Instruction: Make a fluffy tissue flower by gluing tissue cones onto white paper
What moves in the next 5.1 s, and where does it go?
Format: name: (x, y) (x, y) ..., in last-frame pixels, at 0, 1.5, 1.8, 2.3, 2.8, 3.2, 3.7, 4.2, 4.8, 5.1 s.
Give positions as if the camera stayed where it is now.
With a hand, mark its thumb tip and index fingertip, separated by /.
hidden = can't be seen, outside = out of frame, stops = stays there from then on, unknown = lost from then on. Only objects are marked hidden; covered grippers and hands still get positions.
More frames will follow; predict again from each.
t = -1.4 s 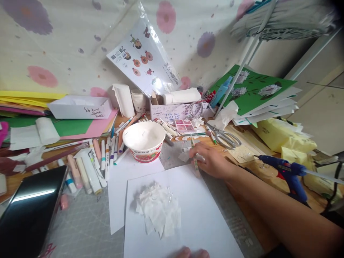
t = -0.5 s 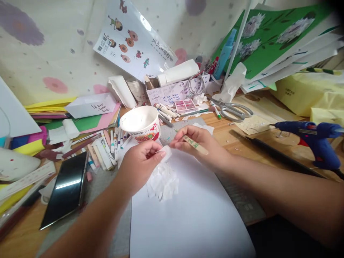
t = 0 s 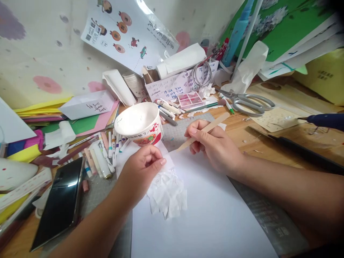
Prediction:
pointed wooden craft stick: (203, 131) (189, 147) (182, 143) (185, 142) (182, 145) (232, 126) (221, 127) (201, 162) (207, 145) (199, 154)
small white tissue square: (167, 162) (171, 176) (171, 175) (169, 175) (169, 175) hidden hidden hidden hidden hidden
small white tissue square: hidden (210, 135) (210, 135) (210, 135) (210, 135) (210, 135) (206, 135) (179, 179) (178, 175) (177, 177)
left hand: (166, 159)/(160, 161) (164, 171)/(167, 176) (164, 170)/(165, 177) (162, 168)/(162, 175) (162, 167)/(162, 175) (157, 165)/(158, 166) (154, 163)/(161, 163) (165, 169)/(175, 174) (162, 167)/(173, 176) (164, 167)/(171, 178)
right hand: (188, 128)/(189, 139) (174, 149)/(182, 157) (169, 150)/(177, 158) (172, 145)/(179, 153) (170, 147)/(179, 154) (216, 126)/(211, 126) (216, 135)/(213, 135) (184, 174)/(187, 169) (194, 143)/(193, 156) (187, 153)/(193, 163)

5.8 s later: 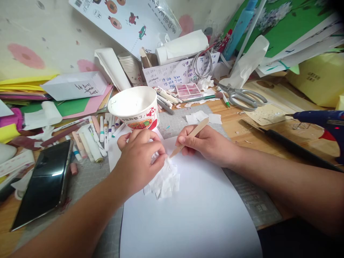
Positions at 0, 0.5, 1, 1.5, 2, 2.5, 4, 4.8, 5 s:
pointed wooden craft stick: (189, 138) (234, 110) (219, 114) (219, 117) (229, 110) (203, 138) (199, 149) (243, 91) (218, 112)
small white tissue square: (215, 119) (215, 119) (215, 119) (215, 119) (213, 119) (173, 157) (170, 167) hidden hidden
left hand: (160, 152)/(161, 159) (155, 146)/(159, 151) (147, 142)/(153, 144) (147, 140)/(155, 141) (149, 144)/(158, 144) (160, 157)/(169, 147) (165, 159)/(168, 164) (147, 138)/(154, 139) (147, 140)/(154, 141)
right hand: (173, 142)/(181, 149) (221, 110)/(215, 111) (221, 120)/(216, 120) (212, 128)/(214, 122) (220, 118)/(222, 118) (188, 151)/(192, 148) (180, 151)/(189, 157) (230, 86)/(219, 88) (206, 112)/(203, 111)

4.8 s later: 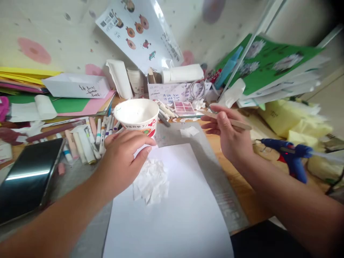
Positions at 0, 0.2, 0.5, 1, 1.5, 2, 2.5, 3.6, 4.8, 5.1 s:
pointed wooden craft stick: (226, 119) (207, 131) (197, 127) (211, 128) (196, 159) (211, 151) (208, 202) (198, 205) (199, 151) (192, 157)
small white tissue square: (192, 130) (192, 130) (190, 133) (194, 134) (174, 172) (165, 181) (163, 179) (157, 171) hidden hidden
small white tissue square: hidden hidden hidden hidden hidden (186, 155) (186, 155) (186, 155) (173, 164) (169, 175)
left hand: (147, 146)/(153, 148) (148, 148)/(153, 149) (146, 149)/(152, 151) (151, 152)/(157, 151) (166, 167)/(169, 172) (158, 173)/(155, 179) (156, 172)/(152, 180) (142, 170)/(148, 174) (150, 168)/(155, 170) (146, 165)/(150, 171)
right hand: (217, 114)/(210, 114) (198, 130)/(196, 128) (195, 137)/(192, 134) (194, 135)/(198, 134) (178, 170)/(181, 167) (195, 150)/(187, 142) (193, 200)/(186, 205) (189, 200)/(182, 205) (178, 161)/(189, 155) (174, 174)/(183, 165)

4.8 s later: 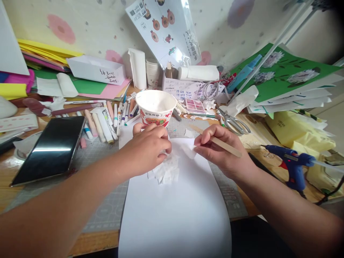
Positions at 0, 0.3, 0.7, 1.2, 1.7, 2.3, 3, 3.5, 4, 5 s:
pointed wooden craft stick: (216, 141) (209, 146) (186, 148) (206, 132) (196, 167) (182, 142) (195, 145) (190, 144) (202, 128) (181, 136)
small white tissue square: (188, 151) (184, 159) (169, 154) (170, 154) (169, 158) (168, 156) (167, 158) (166, 156) hidden hidden
small white tissue square: (189, 133) (189, 133) (189, 133) (189, 133) (189, 133) (189, 133) (189, 133) (189, 133) (189, 133) (170, 155)
left hand: (162, 153)/(167, 156) (159, 151)/(162, 156) (153, 153)/(157, 156) (153, 152)/(156, 158) (151, 154)/(156, 158) (160, 156)/(162, 155) (162, 148)/(162, 152) (164, 154)/(162, 153) (158, 149)/(159, 153) (160, 149)/(161, 153)
right hand: (195, 148)/(205, 145) (191, 158)/(200, 152) (176, 155)/(178, 153) (196, 134)/(187, 125) (181, 167)/(176, 166) (172, 137)/(177, 151) (187, 139)/(184, 152) (182, 142)/(181, 153) (198, 133)/(195, 130) (174, 151)/(170, 145)

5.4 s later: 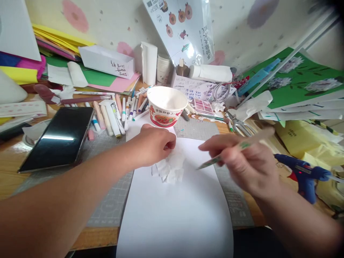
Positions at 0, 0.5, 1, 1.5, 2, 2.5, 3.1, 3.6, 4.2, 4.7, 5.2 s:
pointed wooden craft stick: (235, 149) (210, 170) (200, 164) (189, 139) (237, 147) (214, 154) (218, 149) (211, 153) (212, 154) (209, 153) (206, 151)
left hand: (165, 148)/(167, 152) (165, 150)/(174, 147) (163, 147)/(172, 149) (166, 140)/(170, 143) (169, 126)/(174, 127) (170, 159)/(178, 162) (177, 187)/(175, 194) (177, 195)/(173, 191) (169, 166)/(174, 162) (166, 160)/(173, 158) (167, 158)/(170, 160)
right hand: (221, 153)/(203, 154) (191, 173)/(188, 167) (186, 168)/(184, 164) (176, 135)/(185, 151) (230, 141)/(217, 153) (206, 154)/(206, 166) (212, 147)/(207, 153) (201, 158)/(197, 155) (203, 155)/(202, 161) (200, 155)/(197, 155) (201, 151)/(199, 159)

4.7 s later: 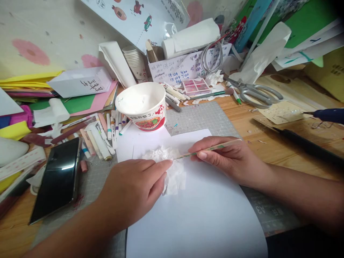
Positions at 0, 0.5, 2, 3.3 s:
left hand: (160, 172)/(170, 165) (160, 169)/(166, 169) (157, 187)/(162, 191) (155, 180)/(163, 185)
right hand: (196, 156)/(192, 158) (196, 151)/(196, 161) (143, 116)/(144, 110) (160, 62)/(166, 66)

